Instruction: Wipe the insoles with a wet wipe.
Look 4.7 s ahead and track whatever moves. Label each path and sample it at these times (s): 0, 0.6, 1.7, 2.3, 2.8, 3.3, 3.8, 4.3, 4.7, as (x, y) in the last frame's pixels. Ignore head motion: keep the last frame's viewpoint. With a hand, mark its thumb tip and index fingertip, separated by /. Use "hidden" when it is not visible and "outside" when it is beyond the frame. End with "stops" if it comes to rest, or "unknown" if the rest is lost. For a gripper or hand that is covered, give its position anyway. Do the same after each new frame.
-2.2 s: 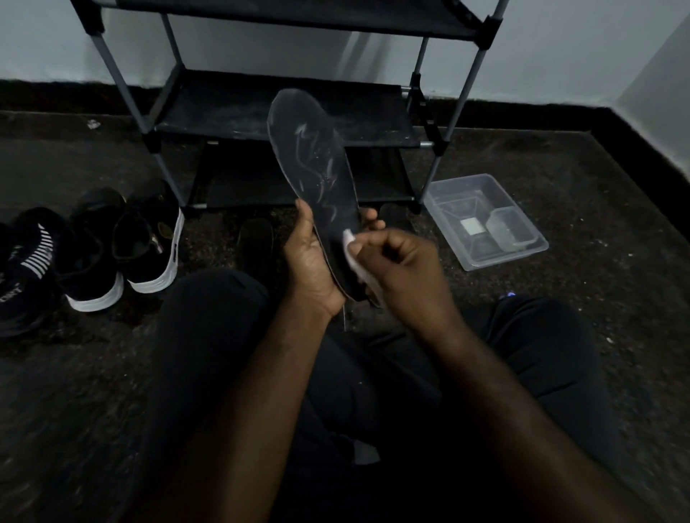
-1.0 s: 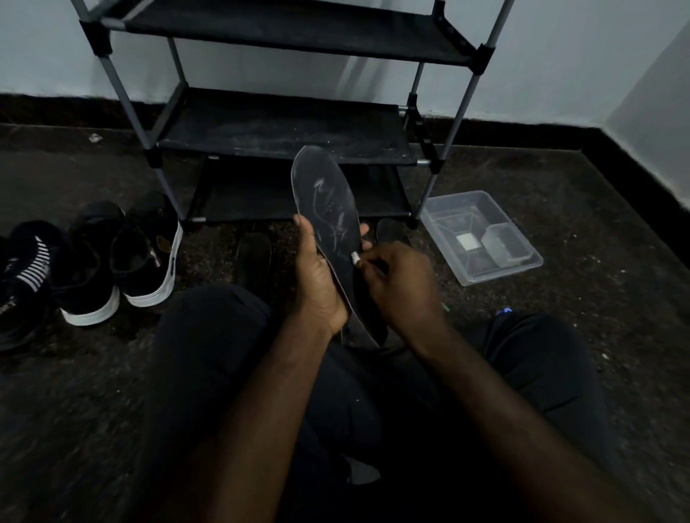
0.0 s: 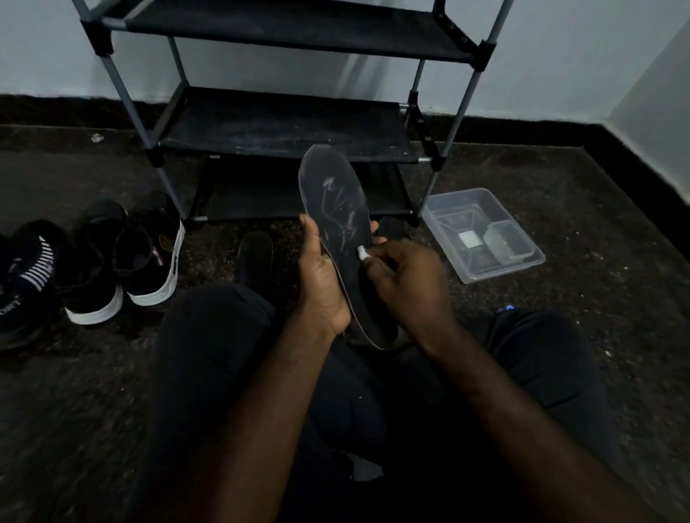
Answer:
white wet wipe: (362, 253) (335, 281) (334, 265) (349, 260) (357, 267) (350, 280) (414, 269) (407, 285) (375, 269)
left hand: (311, 214)/(385, 231) (310, 211)/(377, 230) (305, 215)/(371, 227) (312, 219)/(374, 228) (306, 216)/(372, 226) (306, 218)/(366, 225) (299, 213)/(367, 219) (309, 213)/(378, 218) (330, 226)/(374, 216)
right hand: (364, 256)/(361, 253) (341, 287)/(332, 285) (342, 269)/(336, 267) (358, 266)/(352, 267) (361, 270)/(356, 265) (356, 281)/(353, 284) (415, 254)/(403, 252) (405, 276)/(396, 270) (375, 271)/(372, 270)

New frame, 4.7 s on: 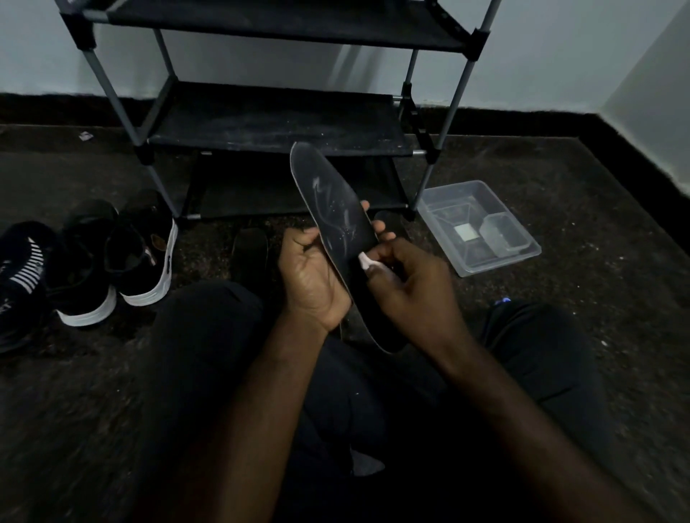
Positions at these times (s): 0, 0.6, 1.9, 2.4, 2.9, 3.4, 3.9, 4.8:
black insole: (347, 245) (344, 254) (343, 260) (342, 257) (349, 262) (341, 263) (341, 263) (351, 260)
white wet wipe: (370, 264) (359, 257) (346, 266) (329, 270) (363, 253) (339, 275) (336, 278) (361, 249)
left hand: (323, 222)/(367, 211) (316, 207)/(371, 224) (325, 212)/(371, 230) (309, 210)/(368, 227) (315, 208)/(370, 226) (309, 209)/(371, 233) (305, 210)/(370, 229) (315, 208)/(370, 222)
right hand: (370, 267)/(366, 266) (367, 258)/(362, 249) (354, 272)/(347, 272) (339, 275)/(333, 271) (371, 257)/(367, 253) (348, 278)/(342, 278) (345, 278)/(341, 279) (365, 249)/(364, 252)

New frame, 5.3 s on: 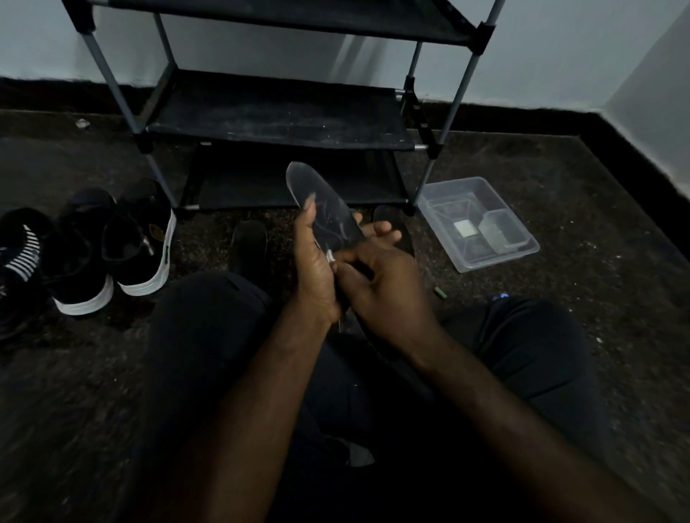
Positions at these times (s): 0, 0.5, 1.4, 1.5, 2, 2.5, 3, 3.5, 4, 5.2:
black insole: (340, 242) (339, 256) (337, 248) (337, 250) (344, 262) (350, 262) (341, 243) (335, 245) (344, 264) (354, 263)
white wet wipe: (330, 258) (342, 249) (329, 257) (332, 257) (355, 240) (357, 239) (326, 255) (323, 259) (353, 242) (362, 232)
left hand: (322, 199)/(362, 222) (321, 202)/(366, 221) (323, 203)/(364, 217) (324, 201)/(364, 218) (327, 202)/(369, 222) (329, 202)/(372, 226) (316, 199)/(368, 222) (304, 196)/(365, 215) (310, 197)/(372, 222) (324, 199)/(372, 222)
right hand: (340, 264)/(333, 265) (350, 250)/(345, 248) (336, 258)/(332, 257) (339, 258)/(337, 256) (358, 243)/(356, 241) (363, 241)/(358, 243) (334, 260)/(329, 263) (332, 265)/(325, 262) (358, 245)/(355, 245) (367, 235)/(363, 232)

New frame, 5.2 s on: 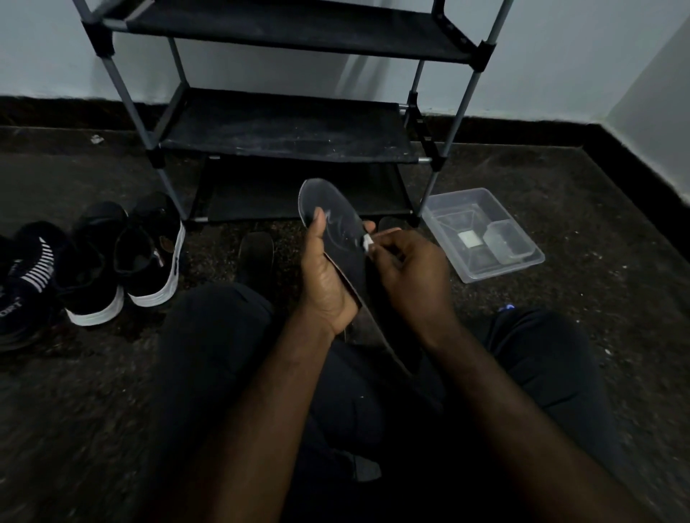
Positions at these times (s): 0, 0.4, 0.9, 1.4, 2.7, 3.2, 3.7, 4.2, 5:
black insole: (360, 274) (355, 276) (354, 277) (356, 281) (357, 291) (354, 290) (358, 295) (365, 293) (358, 295)
white wet wipe: (368, 244) (359, 246) (401, 260) (393, 279) (356, 250) (350, 259) (329, 272) (363, 249) (356, 260)
left hand: (331, 212)/(377, 234) (324, 209)/(375, 230) (317, 208)/(373, 227) (316, 209)/(372, 222) (319, 216)/(361, 214) (322, 216)/(363, 216) (323, 218)/(368, 221) (318, 215)/(367, 218) (318, 214)/(366, 218)
right hand: (372, 246)/(368, 244) (364, 248)/(362, 248) (402, 244)/(388, 248) (391, 261)/(383, 263) (358, 251)/(357, 254) (353, 261)/(352, 266) (336, 277)/(331, 276) (365, 246)/(364, 249) (359, 261)/(356, 268)

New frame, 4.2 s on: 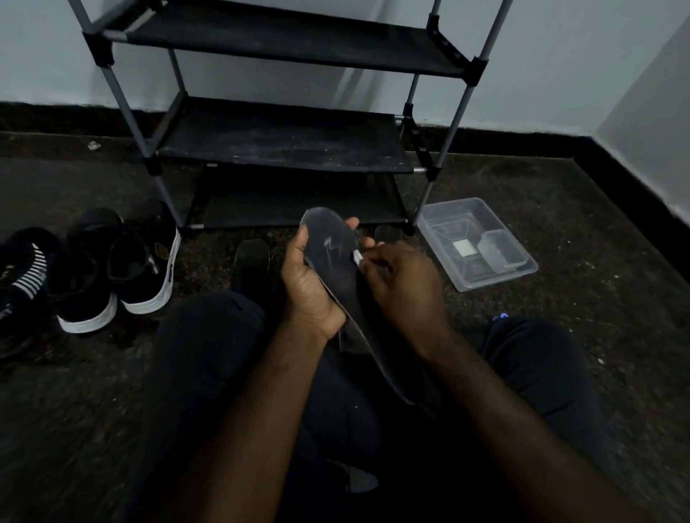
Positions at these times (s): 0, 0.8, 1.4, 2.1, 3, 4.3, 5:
black insole: (360, 302) (353, 304) (354, 305) (348, 301) (356, 306) (349, 318) (350, 316)
white wet wipe: (358, 258) (351, 269) (349, 277) (345, 278) (369, 267) (327, 271) (334, 279)
left hand: (314, 225)/(363, 227) (314, 223)/(361, 227) (301, 223)/(353, 225) (297, 220)/(347, 221) (308, 218)/(359, 224) (317, 227)/(365, 236) (314, 230)/(361, 238)
right hand: (360, 256)/(359, 259) (354, 270)/(351, 277) (349, 271)/(344, 276) (347, 278)/(346, 281) (375, 260)/(368, 261) (333, 272)/(331, 281) (341, 280)/(338, 285)

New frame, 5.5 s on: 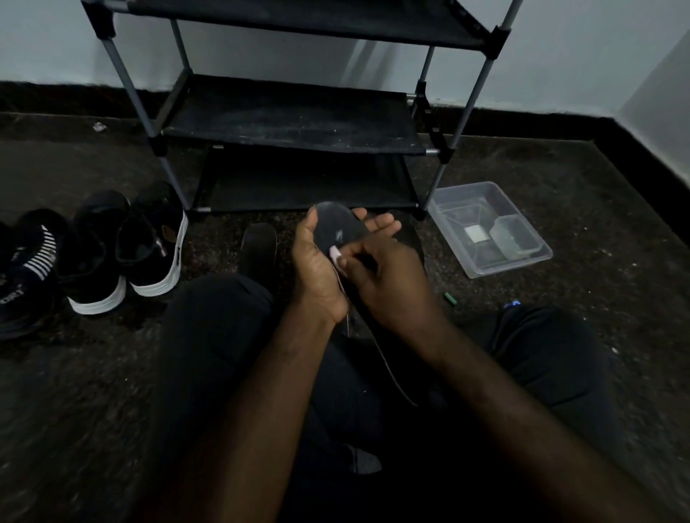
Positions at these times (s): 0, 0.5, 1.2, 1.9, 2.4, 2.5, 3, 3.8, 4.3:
black insole: (359, 304) (368, 301) (366, 301) (369, 302) (366, 308) (360, 310) (369, 311) (378, 311) (379, 312)
white wet wipe: (335, 256) (358, 238) (356, 238) (355, 231) (335, 244) (325, 253) (350, 275) (364, 258) (367, 269)
left hand: (324, 209)/(374, 219) (323, 205)/(374, 223) (319, 207)/(369, 214) (325, 211)/(370, 216) (320, 214)/(364, 216) (313, 213)/(358, 213) (324, 209)/(359, 210) (345, 215)/(382, 215) (334, 214)/(375, 214)
right hand: (342, 255)/(340, 260) (360, 233)/(363, 243) (359, 232)/(364, 242) (356, 228)/(358, 235) (341, 244)/(336, 252) (333, 258)/(327, 261) (350, 266)/(346, 269) (364, 252)/(360, 248) (359, 248)/(356, 247)

